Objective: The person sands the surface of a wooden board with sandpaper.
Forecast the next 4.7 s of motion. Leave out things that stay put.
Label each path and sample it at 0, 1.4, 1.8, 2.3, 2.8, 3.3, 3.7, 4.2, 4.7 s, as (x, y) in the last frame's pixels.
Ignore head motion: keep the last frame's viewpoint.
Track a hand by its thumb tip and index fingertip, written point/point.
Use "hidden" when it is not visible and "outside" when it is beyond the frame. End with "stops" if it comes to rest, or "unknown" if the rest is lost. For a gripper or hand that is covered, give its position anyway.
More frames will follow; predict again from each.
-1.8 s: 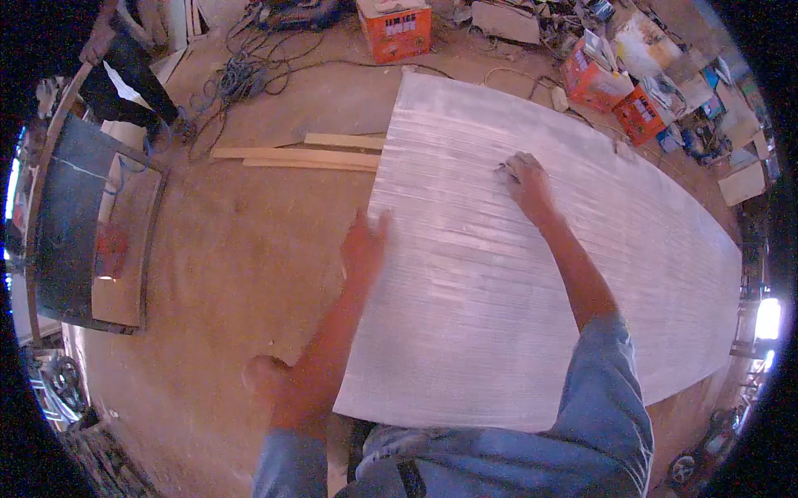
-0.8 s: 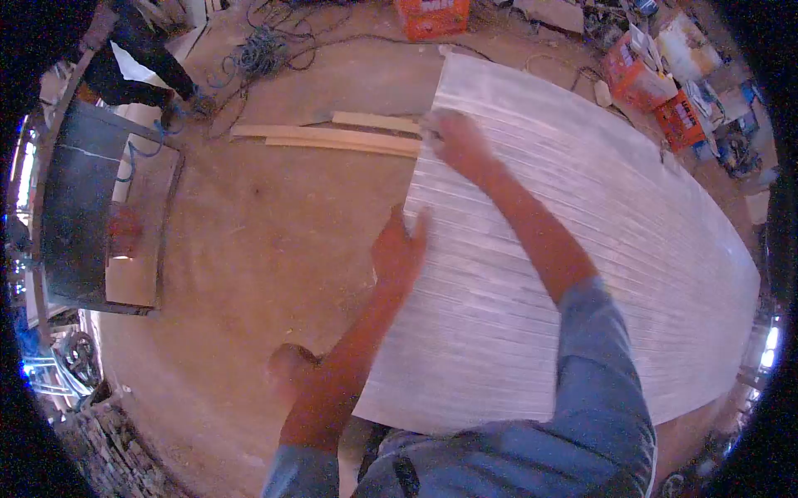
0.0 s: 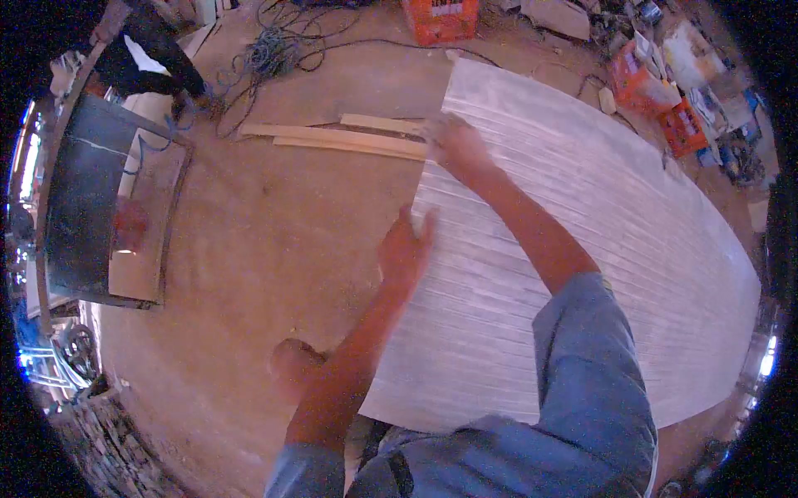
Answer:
folded piece of sandpaper: (433, 132) (431, 115) (418, 118) (492, 108) (553, 124) (413, 184) (449, 355) (411, 415) (439, 388)
left hand: (432, 215)/(407, 212) (434, 211)/(410, 206) (433, 211)/(408, 206) (433, 212)/(409, 207) (434, 214)/(408, 205) (427, 233)/(402, 212) (433, 370)/(428, 347) (403, 428)/(401, 397) (445, 400)/(450, 376)
right hand: (434, 141)/(431, 130) (436, 118)/(432, 104) (423, 126)/(427, 123) (488, 114)/(481, 101) (549, 126)/(545, 115) (402, 175)/(409, 173) (451, 345)/(452, 335) (421, 403)/(432, 386) (662, 294)/(675, 284)

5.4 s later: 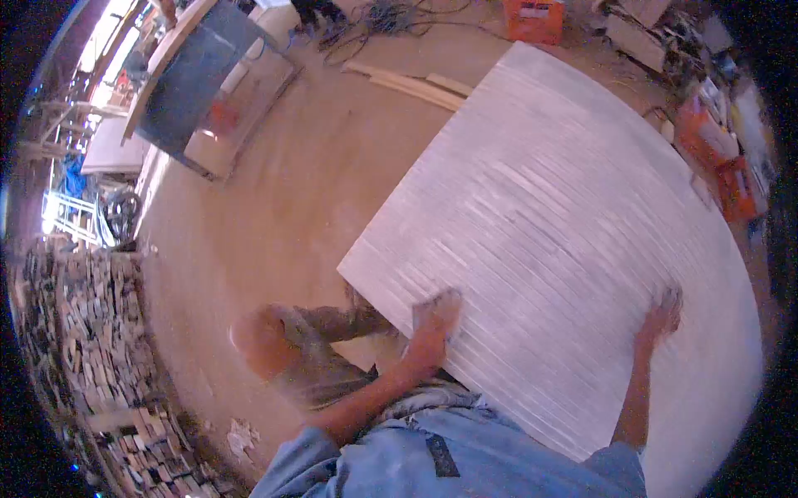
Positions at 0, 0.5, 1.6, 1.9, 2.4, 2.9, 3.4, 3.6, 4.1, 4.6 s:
folded piece of sandpaper: (436, 310) (386, 291) (456, 273) (422, 249) (529, 297) (567, 292) (557, 292) (447, 196) (473, 184) (438, 173)
left hand: (428, 305)/(433, 281) (395, 307)/(396, 280) (456, 280)/(464, 254) (427, 268)/(434, 240) (527, 304)/(539, 285) (566, 301)/(578, 285) (559, 308)/(574, 290) (451, 214)/(459, 202) (454, 185)/(474, 184) (442, 182)/(456, 176)
right hand: (658, 298)/(675, 288) (658, 297)/(677, 283) (654, 294)/(672, 282) (675, 311)/(676, 287) (656, 295)/(673, 284) stops

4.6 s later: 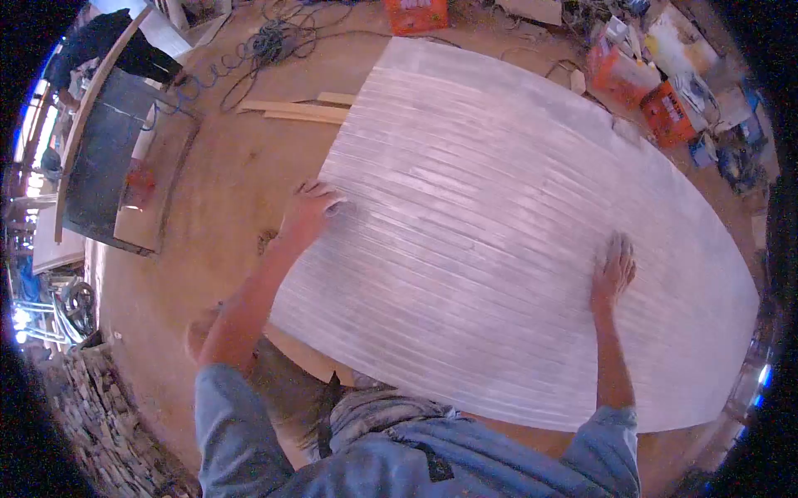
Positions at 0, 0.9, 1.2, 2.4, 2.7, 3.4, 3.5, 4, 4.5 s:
folded piece of sandpaper: (332, 204) (410, 234) (405, 236) (364, 217) (392, 221) (394, 212) (344, 197) (361, 179) (443, 203)
left hand: (338, 213)/(350, 203) (409, 244)/(425, 233) (393, 245)/(406, 229) (370, 220)/(380, 209) (391, 228)/(399, 216) (397, 220)/(407, 209) (363, 208)/(369, 200) (357, 188)/(368, 174) (439, 205)/(452, 195)

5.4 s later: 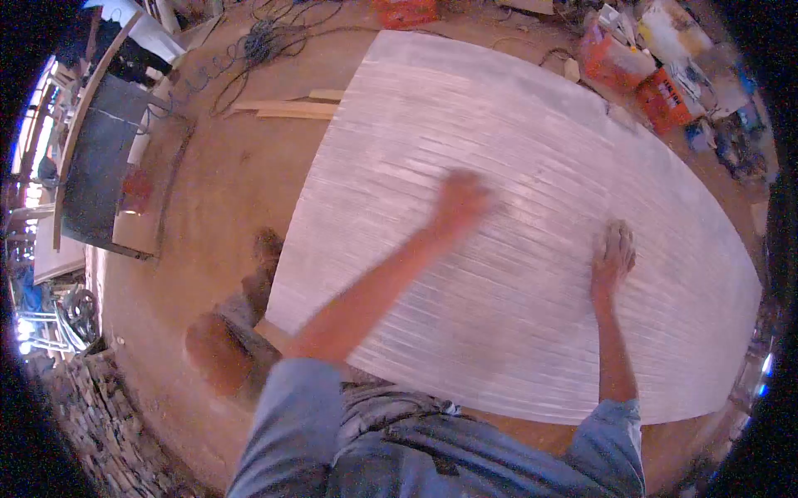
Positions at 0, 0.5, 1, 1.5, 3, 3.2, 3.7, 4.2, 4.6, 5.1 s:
folded piece of sandpaper: (483, 200) (408, 242) (376, 230) (332, 231) (387, 262) (333, 254) (294, 244) (352, 269) (295, 244) (263, 243)
left hand: (483, 207)/(490, 195) (404, 244)/(418, 235) (379, 239)/(394, 227) (340, 241)/(350, 224) (384, 272)/(395, 260) (333, 261)/(347, 249) (293, 251)/(305, 236) (355, 275)/(359, 268) (296, 256)/(303, 240) (274, 253)/(273, 235)

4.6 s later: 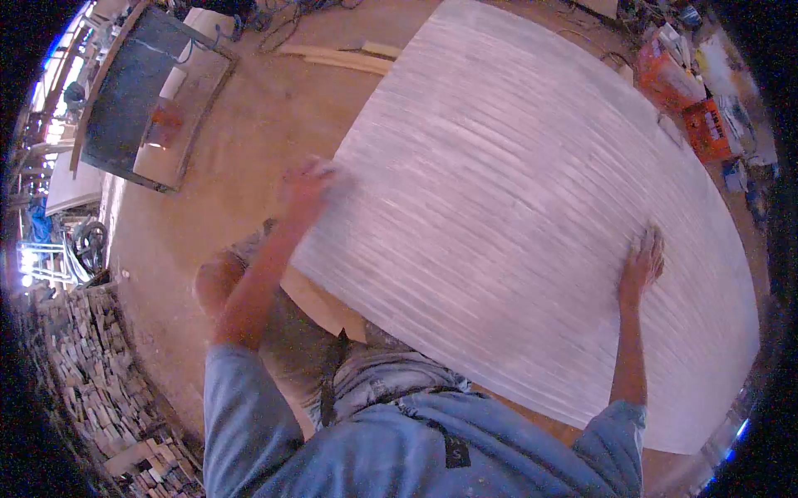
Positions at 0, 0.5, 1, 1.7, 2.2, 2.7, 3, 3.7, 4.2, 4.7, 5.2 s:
folded piece of sandpaper: (332, 182) (297, 177) (397, 230) (510, 265) (396, 152) (448, 161) (517, 198) (415, 126) (448, 127) (497, 154) (513, 180)
left hand: (330, 196)/(341, 179) (307, 188)/(310, 170) (390, 236)/(405, 224) (501, 276)/(520, 268) (392, 173)/(411, 138) (446, 188)/(462, 157) (517, 231)/(529, 200) (423, 145)/(430, 118) (456, 146)/(466, 122) (490, 177)/(507, 151) (507, 198)/(530, 173)

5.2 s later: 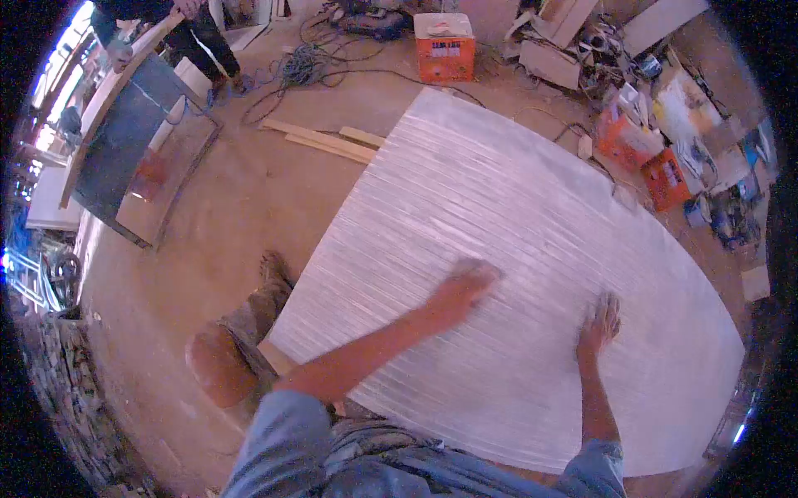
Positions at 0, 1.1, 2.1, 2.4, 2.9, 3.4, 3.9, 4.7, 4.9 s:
folded piece of sandpaper: (476, 274) (512, 271) (482, 208) (426, 181) (466, 188) (464, 176) (509, 178) (459, 113) (546, 159)
left hand: (471, 289)/(491, 267) (513, 286)/(532, 263) (490, 228)/(496, 204) (431, 199)/(439, 181) (464, 204)/(473, 188) (468, 189)/(476, 173) (506, 194)/(513, 188) (468, 126)/(470, 117) (541, 164)/(547, 159)

